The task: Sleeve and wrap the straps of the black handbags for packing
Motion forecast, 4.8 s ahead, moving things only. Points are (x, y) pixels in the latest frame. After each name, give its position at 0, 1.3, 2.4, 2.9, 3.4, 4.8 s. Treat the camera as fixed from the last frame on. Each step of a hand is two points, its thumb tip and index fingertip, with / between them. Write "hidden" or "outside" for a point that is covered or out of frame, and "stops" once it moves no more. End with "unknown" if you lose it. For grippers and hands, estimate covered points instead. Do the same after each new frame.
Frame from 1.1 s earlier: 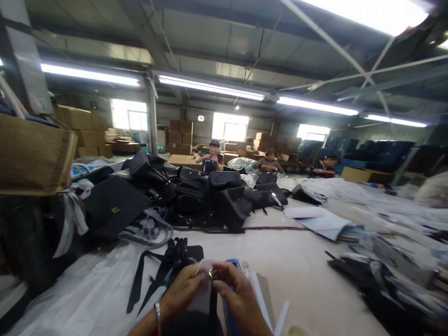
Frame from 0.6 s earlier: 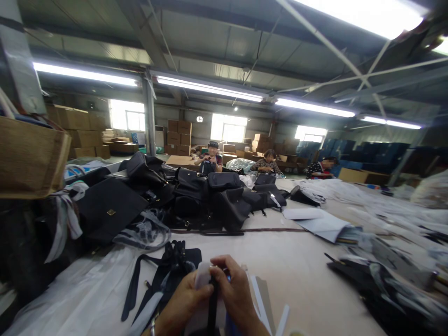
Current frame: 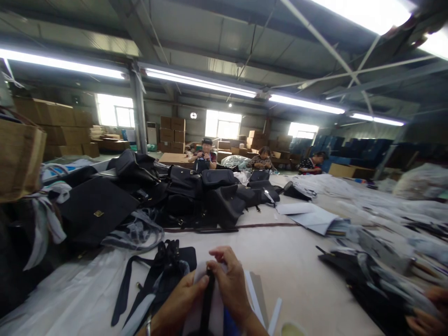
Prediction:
black handbag with straps: (175, 297) (175, 296) hidden hidden (144, 319) (175, 292)
white wrapping paper: (206, 294) (211, 291) hidden hidden (199, 290) (219, 284)
right hand: (213, 263)/(212, 257) (231, 259)/(222, 259) unknown

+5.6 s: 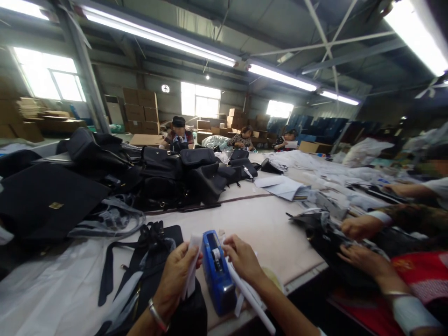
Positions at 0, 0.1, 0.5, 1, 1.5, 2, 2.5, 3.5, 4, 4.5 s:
black handbag with straps: (158, 287) (155, 286) (153, 291) (156, 289) (157, 274) (155, 270) (155, 260) (152, 265) (153, 279) (151, 286)
white wrapping paper: (192, 265) (192, 266) (190, 267) (191, 267) (194, 262) (195, 260) (196, 254) (194, 262) (197, 262) (191, 275)
left hand: (202, 244)/(203, 253) (201, 244)/(202, 253) (197, 246)/(200, 253) (199, 245)/(201, 255) (202, 244)/(204, 256) (206, 245)/(206, 258) (202, 247)/(208, 255) (197, 261)/(202, 268) (204, 253)/(206, 268) (197, 256)/(198, 247)
right hand: (224, 250)/(222, 250) (226, 259)/(227, 264) (226, 279)/(228, 284) (231, 291)/(236, 299) (232, 290)/(230, 295) (211, 246)/(207, 248) (207, 247)/(206, 234) (205, 247)/(196, 243) (204, 251)/(199, 252) (207, 235)/(207, 248)

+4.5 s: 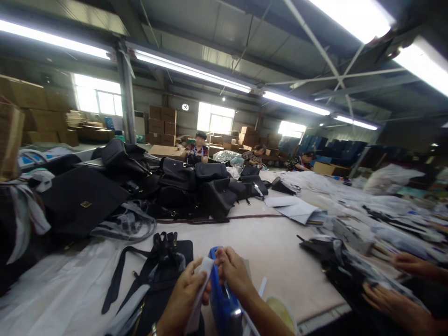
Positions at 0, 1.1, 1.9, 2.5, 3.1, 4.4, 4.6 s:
black handbag with straps: (162, 294) (162, 298) (166, 296) (168, 303) (168, 301) (162, 302) (161, 300)
left hand: (209, 270)/(208, 261) (201, 286)/(208, 303) (207, 284)/(204, 304) (209, 288)/(207, 303) stops
right hand: (219, 249)/(217, 263) (198, 287)/(202, 289) (204, 283)/(206, 283) (220, 275)/(220, 284) (235, 303)/(236, 309) (213, 292)/(209, 299) (211, 292)/(204, 299)

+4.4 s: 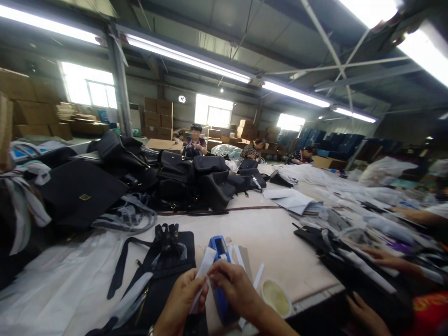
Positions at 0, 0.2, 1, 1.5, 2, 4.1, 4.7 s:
black handbag with straps: (165, 285) (165, 284) (166, 273) (167, 277) (163, 293) (184, 271) (185, 288)
white wrapping paper: (202, 274) (200, 275) (194, 267) (193, 269) (201, 265) hidden hidden
left hand: (208, 272)/(207, 284) (207, 273)/(206, 283) (200, 266)/(202, 272) (198, 265)/(203, 261) (208, 285)/(193, 261) outside outside
right hand: (214, 275)/(210, 281) (212, 276)/(205, 281) (201, 266)/(197, 260) (204, 261)/(201, 245) (198, 273)/(203, 246) (175, 222)/(177, 215) outside

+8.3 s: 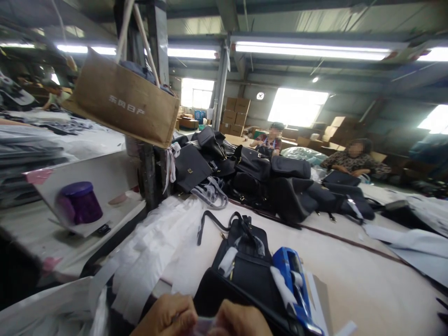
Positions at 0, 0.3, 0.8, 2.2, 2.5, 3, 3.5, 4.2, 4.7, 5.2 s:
black handbag with straps: (244, 280) (244, 280) (244, 280) (237, 245) (236, 246) (237, 246) (236, 246) (234, 238) (228, 235) (226, 234)
translucent white strap sleeve: (204, 325) (191, 270) (191, 266) (186, 244) (185, 253) (192, 253) (188, 258) (198, 256) (194, 255) (201, 253)
left hand: (199, 305)/(193, 330) (180, 271)/(176, 278) (193, 258)/(187, 262) (189, 239)/(189, 249) (190, 237)/(193, 251) (194, 241)/(197, 252) (192, 248)/(189, 263) (197, 248)/(199, 263) (194, 261)/(197, 259) (201, 242)/(206, 255)
right hand: (214, 325)/(219, 330) (208, 267)/(207, 270) (196, 252)/(199, 259) (197, 237)/(190, 235) (200, 237)/(191, 235) (203, 241)/(193, 239) (209, 242)/(210, 246) (207, 251)/(206, 254) (207, 242)/(208, 247) (208, 247)/(208, 251)

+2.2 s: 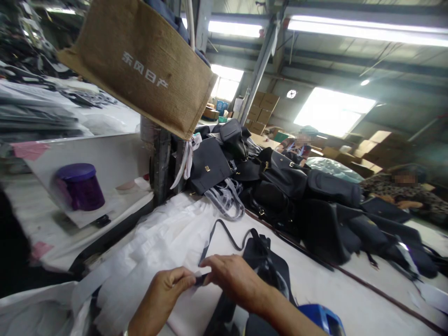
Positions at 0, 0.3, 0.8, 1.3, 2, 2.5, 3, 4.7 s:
black handbag with straps: (259, 294) (258, 297) (258, 291) (256, 292) (253, 280) (246, 275) (247, 279) (244, 282)
translucent white strap sleeve: (193, 285) (190, 299) (199, 300) (193, 303) (205, 301) (202, 301) (210, 302) (204, 295)
left hand: (198, 277)/(196, 291) (201, 277)/(200, 295) (205, 282)/(206, 297) (200, 288)/(192, 309) (205, 285)/(205, 308) (201, 314)/(204, 305) (213, 285)/(216, 302) unknown
right hand: (209, 279)/(200, 270) (214, 280)/(202, 272) (217, 284)/(202, 275) (224, 285)/(223, 288) (219, 299)/(216, 301) (222, 287)/(222, 293) (222, 295)/(221, 299) (220, 270)/(219, 271)

